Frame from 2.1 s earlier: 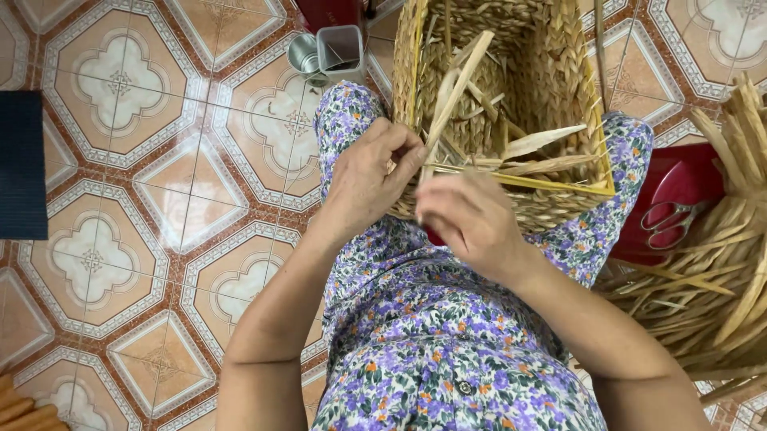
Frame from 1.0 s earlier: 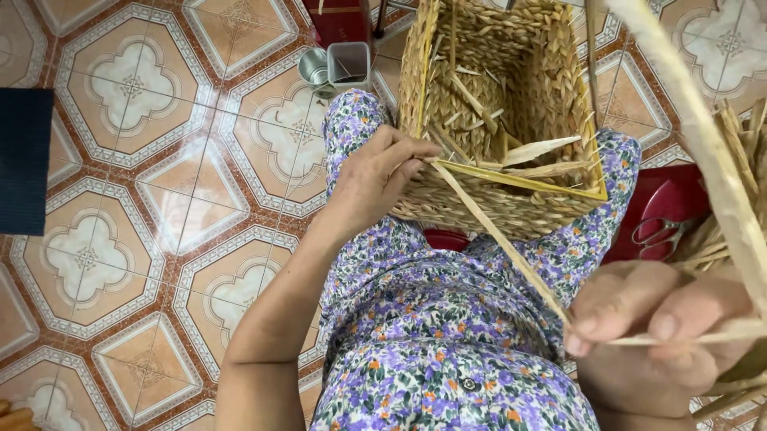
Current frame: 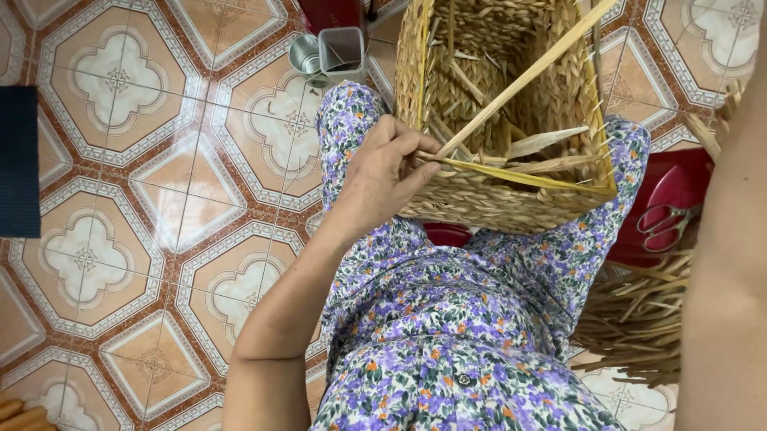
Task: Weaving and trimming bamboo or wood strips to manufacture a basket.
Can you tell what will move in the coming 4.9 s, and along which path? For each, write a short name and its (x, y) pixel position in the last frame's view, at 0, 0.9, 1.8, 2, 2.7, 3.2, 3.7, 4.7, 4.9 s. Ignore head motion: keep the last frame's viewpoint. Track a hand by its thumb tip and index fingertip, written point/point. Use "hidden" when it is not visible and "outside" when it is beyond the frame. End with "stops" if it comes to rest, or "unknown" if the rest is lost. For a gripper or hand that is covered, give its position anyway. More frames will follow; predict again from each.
long pale dried weaving strip: (545, 60) (508, 66) (471, 116) (468, 122) (515, 305) (572, 267) (640, 235) (541, 94) (521, 66)
left hand: (437, 167)/(437, 150) (429, 168)/(423, 150) (432, 152)/(427, 153) (434, 155)/(429, 153) (427, 153)/(422, 151) (431, 156)/(419, 154) (423, 165)/(435, 157) (438, 162)/(435, 151) (443, 173)/(436, 158)
right hand: outside/(742, 16) (486, 1)/(475, 38) (475, 145)/(478, 144) (436, 187)/(447, 164) (547, 321)/(542, 300) (656, 306)/(607, 276) outside/(746, 264) unknown

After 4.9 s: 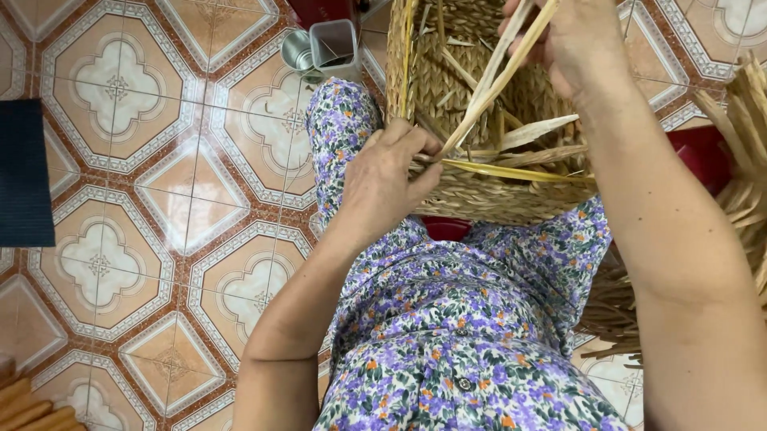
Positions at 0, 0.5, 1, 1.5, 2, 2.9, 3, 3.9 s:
long pale dried weaving strip: (515, 54) (503, 62) (449, 114) (445, 210) (403, 238) (513, 365) (520, 359) hidden
left hand: (438, 169)/(431, 154) (433, 170)/(425, 151) (429, 154)/(423, 154) (426, 152)/(418, 147) (425, 154)/(421, 133) (431, 164)/(438, 152) (430, 164)/(438, 154) (444, 164)/(435, 155)
right hand: outside (481, 9)/(469, 44) (482, 129)/(480, 118) (489, 277)/(486, 269) (429, 210)/(417, 191) (597, 412)/(594, 380) (593, 405)/(596, 373) unknown

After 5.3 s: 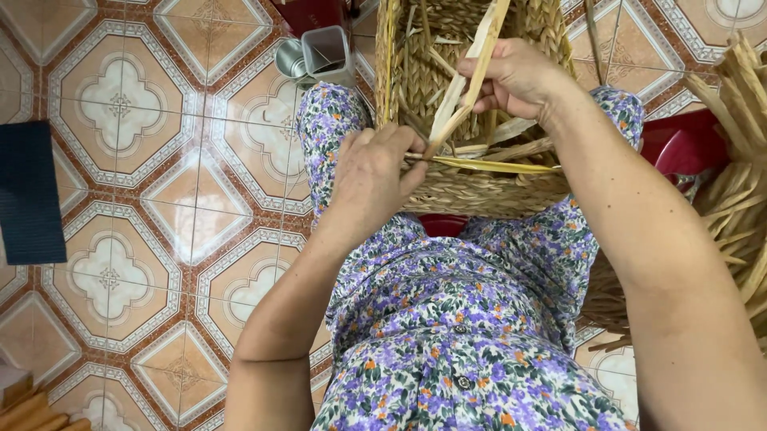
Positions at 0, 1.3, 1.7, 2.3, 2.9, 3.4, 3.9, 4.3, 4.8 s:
long pale dried weaving strip: (479, 66) (430, 188) (377, 243) (575, 268) (627, 116) (575, 98) (520, 79) (473, 63) (465, 67)
left hand: (423, 165)/(415, 151) (424, 144)/(411, 150) (422, 144)/(411, 148) (421, 151)/(418, 145) (404, 159)/(430, 150) (437, 157)/(431, 156) (436, 170)/(429, 148) stops
right hand: (463, 63)/(459, 65) (452, 230)/(457, 226) (423, 220)/(410, 195) (634, 289)/(638, 273) outside/(758, 193) unknown

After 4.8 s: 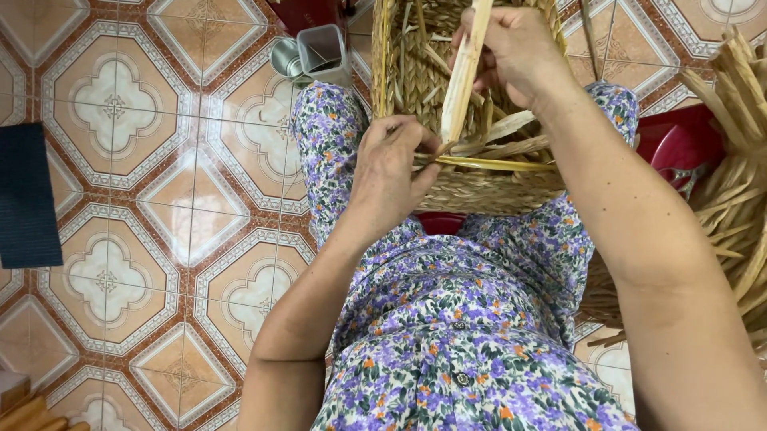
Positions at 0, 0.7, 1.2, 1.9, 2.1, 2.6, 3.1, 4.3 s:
long pale dried weaving strip: (467, 60) (466, 61) (469, 61) (469, 61) (465, 61) (462, 61) (460, 64) (424, 277)
left hand: (435, 168)/(428, 147) (437, 168)/(432, 150) (435, 166)/(431, 149) (438, 167)/(429, 150) (436, 167)/(426, 146) (435, 167)/(428, 145) (437, 155)/(428, 149) (433, 142)/(425, 144)
right hand: (466, 19)/(457, 43) (456, 54)/(452, 65) (450, 101)/(442, 101) (451, 108)/(442, 97) (447, 121)/(441, 112) (444, 138)/(440, 131) (447, 141)/(443, 146) (462, 218)/(443, 199)

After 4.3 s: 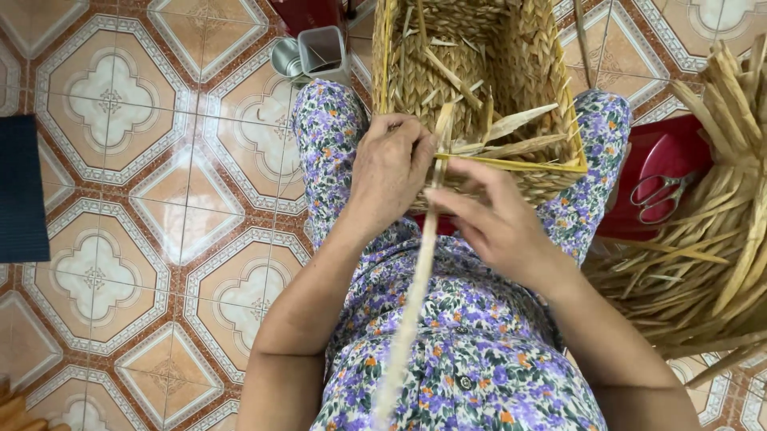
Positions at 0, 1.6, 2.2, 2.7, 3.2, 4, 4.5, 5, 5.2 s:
long pale dried weaving strip: (422, 273) hidden (492, 50) (465, 61) (450, 79) (486, 291) (558, 226) (513, 56) (505, 62)
left hand: (431, 139)/(423, 141) (438, 155)/(434, 150) (438, 155)/(426, 145) (432, 162)/(424, 140) (437, 153)/(428, 151) (433, 150)/(422, 151) (429, 159)/(430, 151) (446, 160)/(436, 161) (441, 151)/(433, 155)

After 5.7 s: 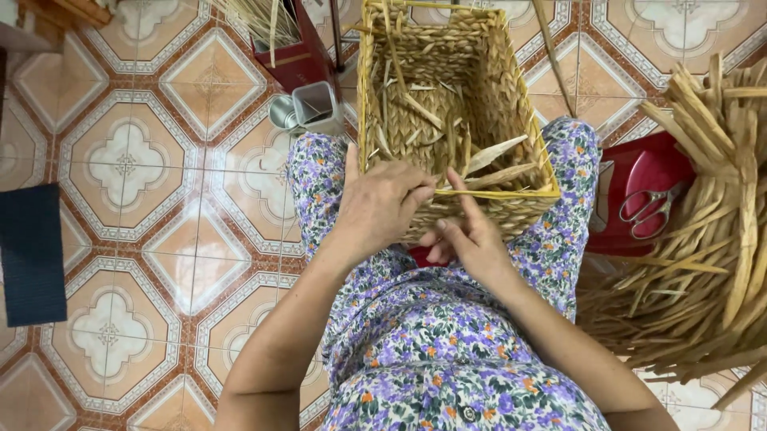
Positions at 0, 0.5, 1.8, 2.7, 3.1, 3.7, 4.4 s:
rectangular woven basket: (451, 122) (450, 121) (453, 131) (454, 127) (448, 133) stops
long pale dried weaving strip: (453, 150) (456, 212) (528, 134) (586, 185) (534, 124) (496, 171) (510, 246)
left hand: (424, 189)/(425, 184) (414, 200)/(435, 186) (450, 200)/(440, 193) (446, 205)/(444, 192) (444, 192)/(439, 183) (440, 200)/(436, 201) (444, 203)/(451, 191)
right hand: (443, 223)/(452, 172) (464, 225)/(460, 229) (457, 245)/(460, 209) (664, 218)/(602, 199) (636, 102)/(583, 92) (465, 233)/(466, 214) (553, 298)/(538, 289)

